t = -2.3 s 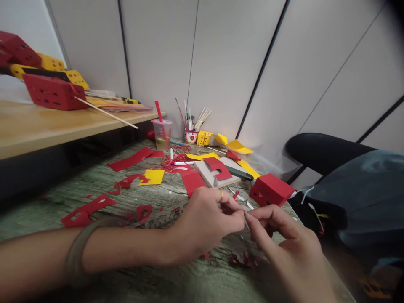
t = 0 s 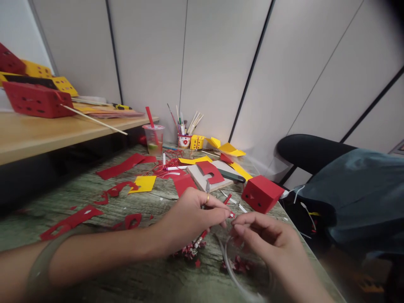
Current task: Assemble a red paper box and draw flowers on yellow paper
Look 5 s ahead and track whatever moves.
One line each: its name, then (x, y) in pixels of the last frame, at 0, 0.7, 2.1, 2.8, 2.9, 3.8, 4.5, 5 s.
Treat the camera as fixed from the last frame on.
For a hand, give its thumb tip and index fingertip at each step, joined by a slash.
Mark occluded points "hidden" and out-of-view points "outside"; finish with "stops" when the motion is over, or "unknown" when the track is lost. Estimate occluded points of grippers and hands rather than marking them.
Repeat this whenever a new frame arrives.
left hand: (227, 214)/(230, 228) (225, 221)/(229, 232) (233, 224)/(236, 228) (228, 220)/(236, 224) (226, 211)/(229, 216) (277, 215)/(275, 179) (274, 223)/(274, 178) (274, 225)/(280, 182)
right hand: (233, 227)/(231, 232) (232, 227)/(234, 236) (238, 228)/(238, 232) (237, 228)/(237, 232) (237, 228)/(238, 232) (313, 224)/(308, 230) (286, 211)/(279, 211) (288, 215)/(273, 210)

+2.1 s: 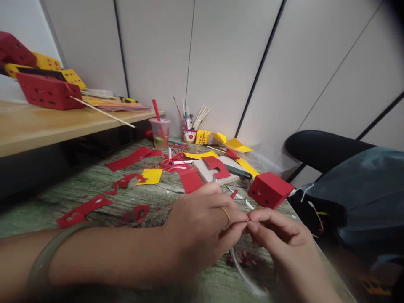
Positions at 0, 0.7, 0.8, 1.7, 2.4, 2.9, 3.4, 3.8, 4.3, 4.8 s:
red paper box with star cutout: (270, 190) (270, 190) (270, 190) (278, 192) (276, 194) (277, 194) (282, 202) (283, 209) stops
left hand: (244, 219)/(246, 223) (238, 215)/(246, 219) (236, 205)/(239, 211) (286, 212)/(285, 176) (284, 220)/(285, 174) (285, 223)/(293, 178) (270, 229)/(299, 174) (266, 231)/(304, 181) (265, 233)/(301, 183) (267, 231)/(305, 180)
right hand: (247, 223)/(247, 227) (246, 223)/(246, 227) (247, 223)/(248, 227) (326, 224)/(320, 229) (298, 209)/(290, 208) (302, 213)/(284, 207) (310, 214)/(304, 205) (303, 215)/(287, 205) (300, 211)/(290, 211) (305, 212)/(298, 202)

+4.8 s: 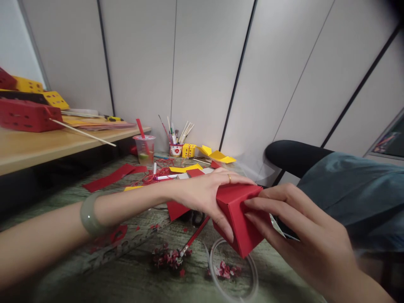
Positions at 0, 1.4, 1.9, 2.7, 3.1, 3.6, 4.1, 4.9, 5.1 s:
red paper box with star cutout: (242, 217) (239, 195) (239, 192) (241, 192) (239, 185) (237, 182) (236, 182) (240, 182) (239, 180)
left hand: (230, 237)/(260, 187) (241, 230)/(251, 170) (245, 221)/(249, 165) (243, 207)/(249, 162) (242, 199)/(243, 159) (236, 187)/(245, 164) (238, 198)/(239, 155) (239, 201)/(236, 156) (238, 195)/(235, 154)
right hand: (257, 215)/(249, 207) (253, 209)/(248, 204) (254, 208)/(249, 204) (253, 209)/(251, 211) (253, 210)/(252, 210) (250, 205)/(249, 212) (249, 207)/(244, 206) (242, 199)/(241, 199) (242, 197)/(242, 198)

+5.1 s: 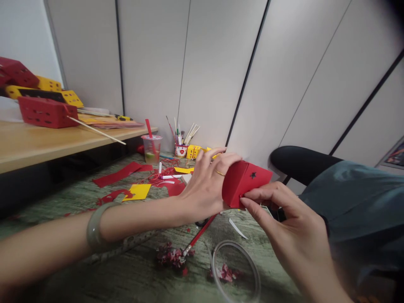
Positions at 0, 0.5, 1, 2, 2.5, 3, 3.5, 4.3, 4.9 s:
red paper box with star cutout: (246, 183) (243, 180) (242, 179) (240, 180) (242, 179) (245, 180) (246, 180) (249, 191) (246, 222)
left hand: (244, 199)/(243, 158) (230, 186)/(241, 158) (227, 184)/(241, 159) (230, 185)/(240, 159) (227, 184)/(239, 157) (229, 186)/(241, 158) (234, 188)/(238, 156) (243, 207)/(244, 161) (230, 238)/(262, 187)
right hand: (248, 200)/(249, 201) (248, 200)/(247, 200) (251, 200)/(248, 197) (247, 200)/(247, 202) (250, 198)/(249, 195) (250, 197)/(249, 199) (254, 205)/(252, 200) (263, 195)/(266, 200) (268, 226)/(246, 217)

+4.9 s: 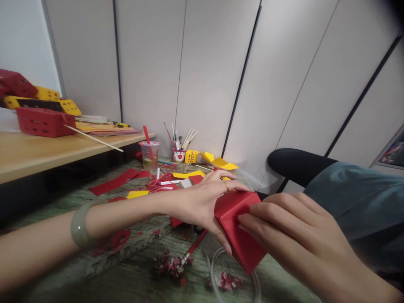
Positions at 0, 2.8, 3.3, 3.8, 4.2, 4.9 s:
red paper box with star cutout: (242, 227) (197, 199) stops
small yellow paper piece: (138, 194) (146, 198) (156, 156) (153, 149) (156, 179) (156, 179)
long red paper strip: (114, 183) (114, 183) (126, 172) (137, 162) (136, 180) (146, 197)
wide red paper piece: (171, 196) (171, 196) (170, 205) (196, 158) (168, 181) (170, 185)
clear plastic ruler: (128, 252) (128, 252) (128, 252) (128, 252) (128, 252) (147, 197)
left hand: (227, 244)/(257, 191) (123, 204)/(127, 206) (134, 156)/(137, 155) (131, 148)/(138, 147) (140, 157)/(146, 157) (143, 158)/(147, 158)

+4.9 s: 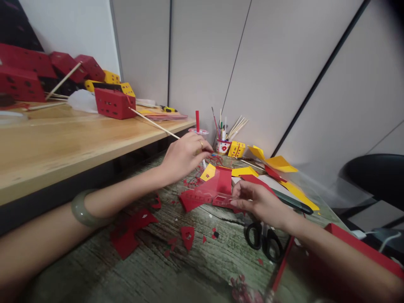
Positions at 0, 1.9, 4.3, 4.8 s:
clear plastic ruler: (212, 200) (228, 206) stops
left hand: (208, 152)/(211, 152) (209, 217)/(217, 224) (214, 170)/(212, 166) (216, 164)/(214, 161)
right hand: (232, 202)/(237, 202) outside unknown

